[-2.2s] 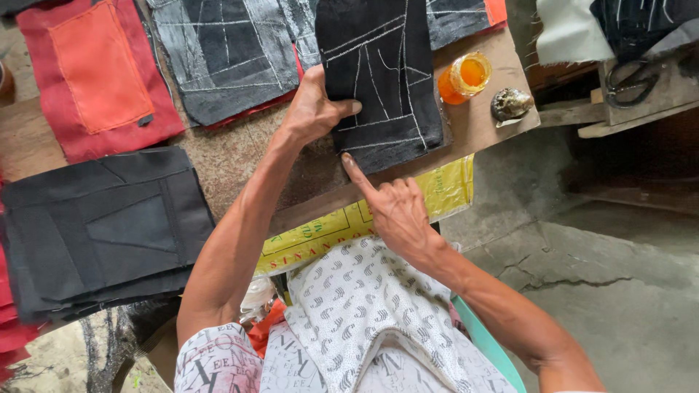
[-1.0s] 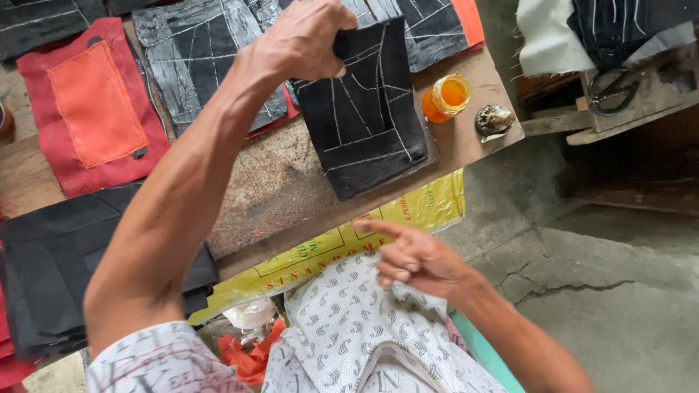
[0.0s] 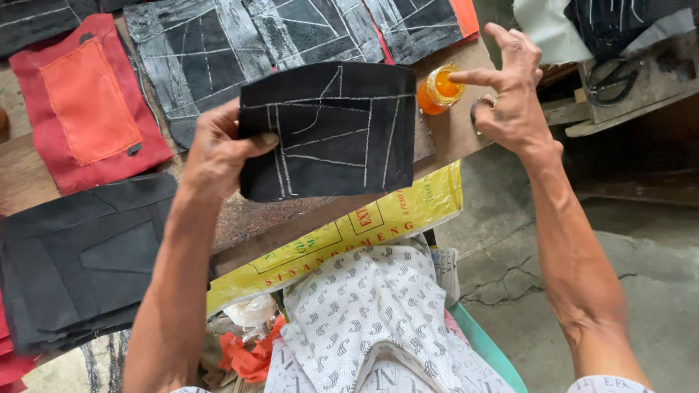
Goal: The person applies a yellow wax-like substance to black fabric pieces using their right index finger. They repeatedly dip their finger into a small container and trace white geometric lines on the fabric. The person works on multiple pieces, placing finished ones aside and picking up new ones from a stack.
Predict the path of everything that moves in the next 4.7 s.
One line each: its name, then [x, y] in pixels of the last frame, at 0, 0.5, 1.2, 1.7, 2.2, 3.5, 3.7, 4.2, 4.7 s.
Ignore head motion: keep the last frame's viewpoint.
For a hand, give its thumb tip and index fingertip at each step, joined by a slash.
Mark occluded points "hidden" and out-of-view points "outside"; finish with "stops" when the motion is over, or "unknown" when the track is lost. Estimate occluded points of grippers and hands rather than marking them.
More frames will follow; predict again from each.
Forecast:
black fabric piece with white stitching: [328, 132] [346, 132] [344, 130] [344, 136] [345, 136] [343, 135] [343, 136] [344, 140] [341, 135]
left hand: [277, 140]/[275, 109] [302, 157]/[293, 122] [301, 148]/[295, 120] [292, 148]/[289, 122] [293, 151]/[290, 127] [290, 152]/[286, 124] [291, 151]/[287, 124] [294, 140]/[283, 116] [290, 143]/[272, 104]
right hand: [490, 107]/[454, 82] [488, 108]/[458, 85] [424, 208]/[416, 155] [405, 220]/[403, 158] [330, 246]/[298, 202] [416, 215]/[412, 160] [391, 226]/[357, 181] [482, 115]/[458, 101] [494, 120]/[467, 113]

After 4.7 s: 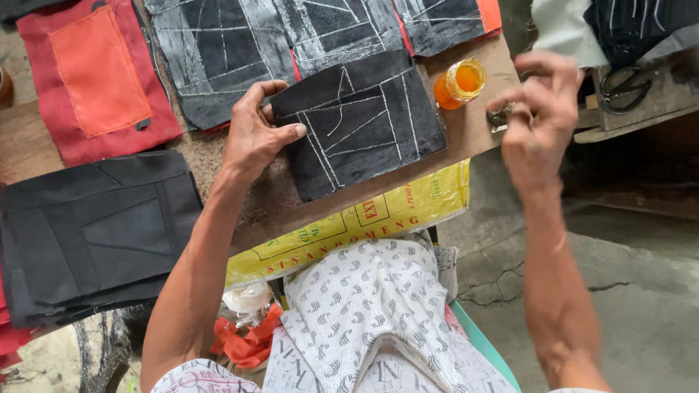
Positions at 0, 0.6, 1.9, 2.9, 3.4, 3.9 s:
black fabric piece with white stitching: [358, 124] [358, 126] [359, 126] [362, 129] [366, 122] [328, 111]
left hand: [306, 128]/[290, 87] [304, 132]/[287, 85] [304, 132]/[291, 86] [322, 120]/[310, 67] [360, 93]/[358, 73] [321, 101]/[346, 65]
right hand: [515, 120]/[490, 111] [393, 209]/[388, 143] [346, 232]/[307, 187] [425, 213]/[413, 162] [424, 216]/[401, 167] [512, 112]/[479, 95]

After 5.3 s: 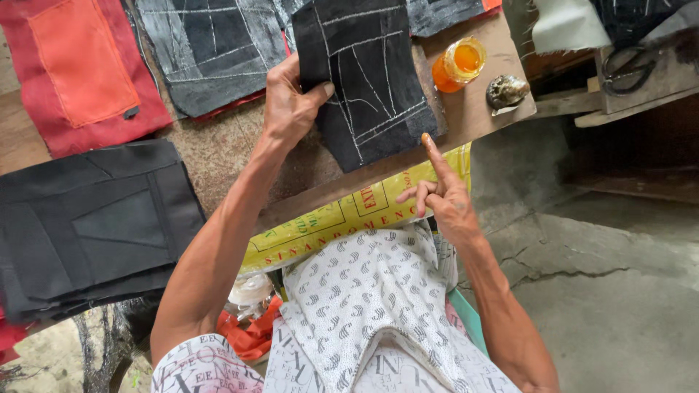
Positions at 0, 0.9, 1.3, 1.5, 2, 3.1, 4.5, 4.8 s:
black fabric piece with white stitching: [366, 79] [366, 77] [368, 76] [369, 80] [367, 81] [374, 66] [350, 85] [353, 96]
left hand: [333, 88]/[334, 66] [334, 88]/[336, 63] [335, 90]/[336, 68] [335, 90]/[335, 70] [334, 92]/[335, 66] [373, 24]/outside [285, 99]/[283, 57] [306, 117]/[299, 85]
right hand: [425, 200]/[425, 137] [383, 201]/[366, 150] [379, 201]/[354, 148] [376, 207]/[341, 154] [433, 170]/[417, 124] [435, 183]/[423, 125] [518, 84]/[489, 47] [513, 85]/[483, 57]

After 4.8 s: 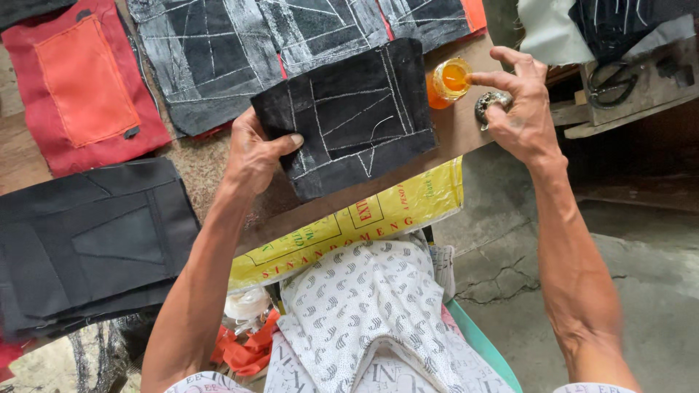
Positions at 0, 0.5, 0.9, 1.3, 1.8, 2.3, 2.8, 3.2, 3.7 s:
right hand: [497, 106]/[469, 80] [427, 202]/[426, 142] [417, 208]/[418, 146] [347, 232]/[325, 186] [355, 224]/[333, 183] [341, 233]/[311, 181] [347, 223]/[306, 190] [429, 204]/[416, 149] [426, 199]/[404, 148]

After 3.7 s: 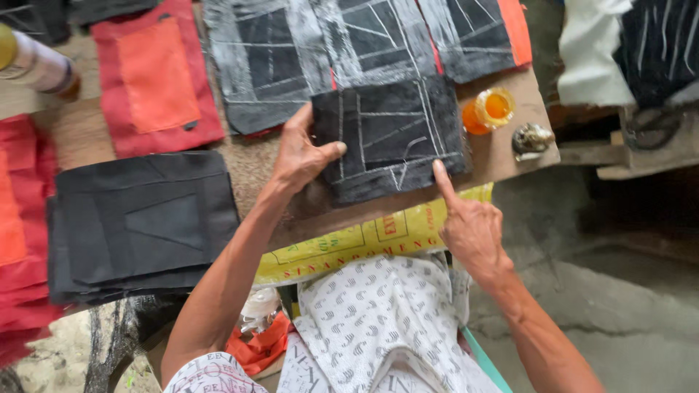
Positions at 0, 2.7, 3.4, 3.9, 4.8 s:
black fabric piece with white stitching: [389, 139] outside hidden hidden hidden
black fabric piece with white stitching: [145, 218] [145, 218] [145, 218] [145, 218] [327, 267]
left hand: [346, 147]/[343, 104] outside [87, 199]/[86, 199] [155, 232]/[71, 242] [348, 359]/[344, 342]

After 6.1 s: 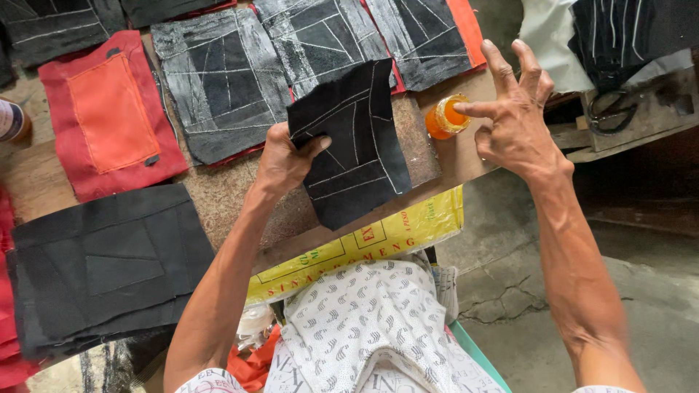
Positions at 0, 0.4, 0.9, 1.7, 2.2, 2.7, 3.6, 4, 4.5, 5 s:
black fabric piece with white stitching: [349, 142] [352, 141] [362, 120] [365, 121] [362, 122] [366, 124] [366, 123] [364, 124] [368, 121] [362, 125]
left hand: [329, 142]/[327, 138] [339, 159]/[338, 140] [349, 142]/[346, 122] [349, 139]/[348, 122] [348, 141]/[348, 118] [347, 141]/[348, 122] [348, 141]/[347, 123] [348, 140]/[348, 120] [348, 139]/[347, 124] [353, 86]/[346, 59]
right hand: [488, 133]/[457, 117] [498, 138]/[470, 110] [505, 166]/[490, 152] [404, 240]/[396, 183] [430, 216]/[425, 162] [420, 214]/[408, 164] [428, 215]/[412, 166] [446, 221]/[431, 166] [406, 242]/[375, 198] [373, 254]/[342, 206]

